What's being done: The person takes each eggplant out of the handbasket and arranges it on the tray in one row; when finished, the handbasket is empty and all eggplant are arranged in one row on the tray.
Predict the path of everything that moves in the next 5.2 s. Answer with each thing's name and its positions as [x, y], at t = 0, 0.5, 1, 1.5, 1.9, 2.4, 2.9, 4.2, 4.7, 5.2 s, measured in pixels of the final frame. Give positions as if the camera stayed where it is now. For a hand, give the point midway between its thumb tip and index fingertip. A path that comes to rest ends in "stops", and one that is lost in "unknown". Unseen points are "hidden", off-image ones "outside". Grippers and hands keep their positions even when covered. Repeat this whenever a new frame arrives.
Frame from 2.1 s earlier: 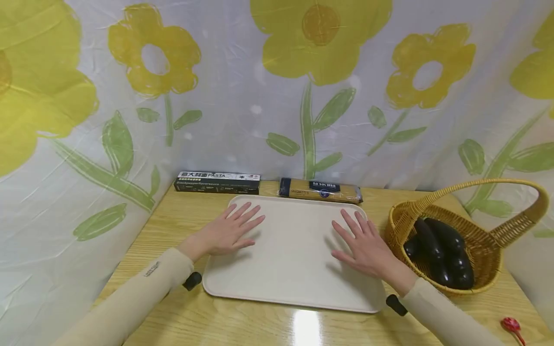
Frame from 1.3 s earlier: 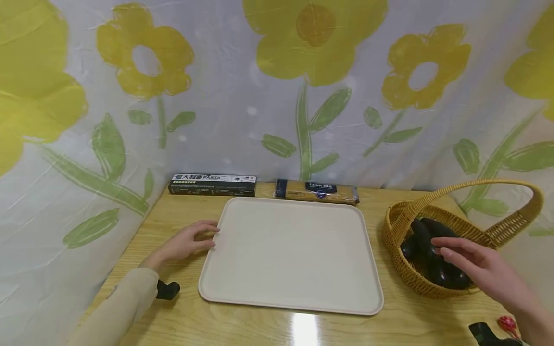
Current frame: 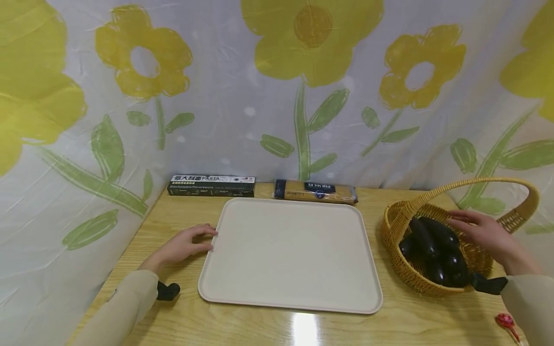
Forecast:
dark purple eggplant with green stem: [441, 233] [441, 233] [441, 233] [442, 237] [442, 236] [448, 235] [454, 234] [442, 289] [403, 283] [329, 254]
right hand: [438, 215] [431, 218] [429, 221] [425, 224] [424, 225] [428, 222] [435, 222] [426, 278] [391, 273] [318, 248]

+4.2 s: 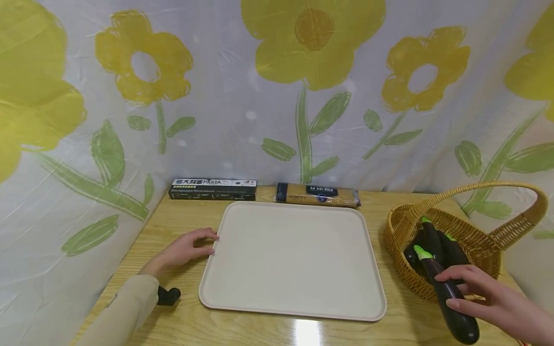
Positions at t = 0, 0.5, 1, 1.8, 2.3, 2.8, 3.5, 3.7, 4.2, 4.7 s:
dark purple eggplant with green stem: [448, 296] [408, 290] [332, 259] [275, 239] [251, 240] [243, 244] stops
right hand: [431, 284] [395, 280] [320, 253] [264, 232] [241, 233] [234, 236] [236, 238] stops

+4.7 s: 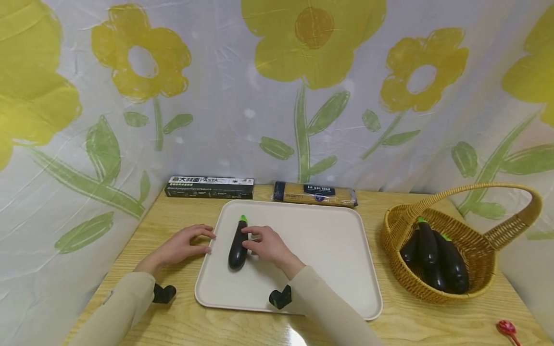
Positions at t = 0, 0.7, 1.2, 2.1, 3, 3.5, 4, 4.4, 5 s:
right hand: [237, 236] [303, 257] [390, 255] [427, 218] [422, 222] [418, 224] [409, 235] [404, 237] [404, 232]

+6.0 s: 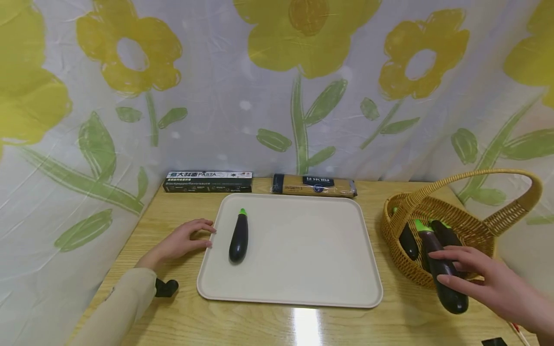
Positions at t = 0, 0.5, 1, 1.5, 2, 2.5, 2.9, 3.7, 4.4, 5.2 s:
dark purple eggplant with green stem: [442, 269] [424, 278] [384, 258] [339, 239] [302, 242] [271, 243] [259, 238] [255, 236] stops
right hand: [424, 263] [406, 273] [370, 255] [328, 237] [290, 240] [261, 240] [249, 235] [245, 231] [247, 231] [309, 256]

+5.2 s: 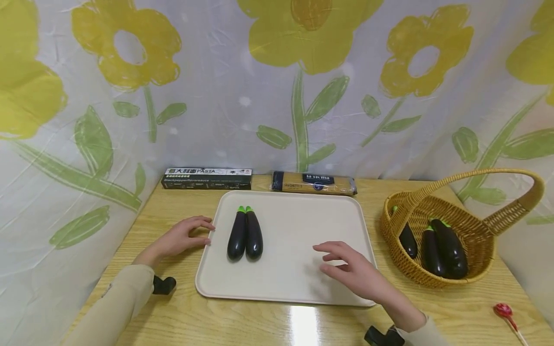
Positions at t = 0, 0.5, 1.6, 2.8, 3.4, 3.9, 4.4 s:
dark purple eggplant with green stem: [450, 244] [450, 244] [450, 244] [449, 245] [446, 237] [446, 240] [454, 261]
right hand: [309, 255] [378, 240] [434, 207] [424, 227] [427, 217] [429, 223] [438, 248]

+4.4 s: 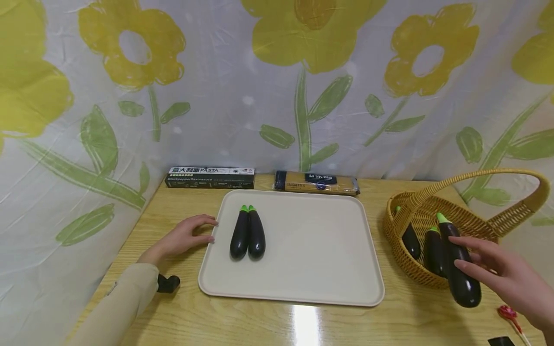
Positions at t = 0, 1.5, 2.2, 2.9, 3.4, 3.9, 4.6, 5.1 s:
dark purple eggplant with green stem: [458, 261] [349, 252] [310, 244] [287, 237] [276, 233] [272, 230] stops
right hand: [441, 248] [337, 241] [298, 235] [275, 230] [265, 226] [262, 223] stops

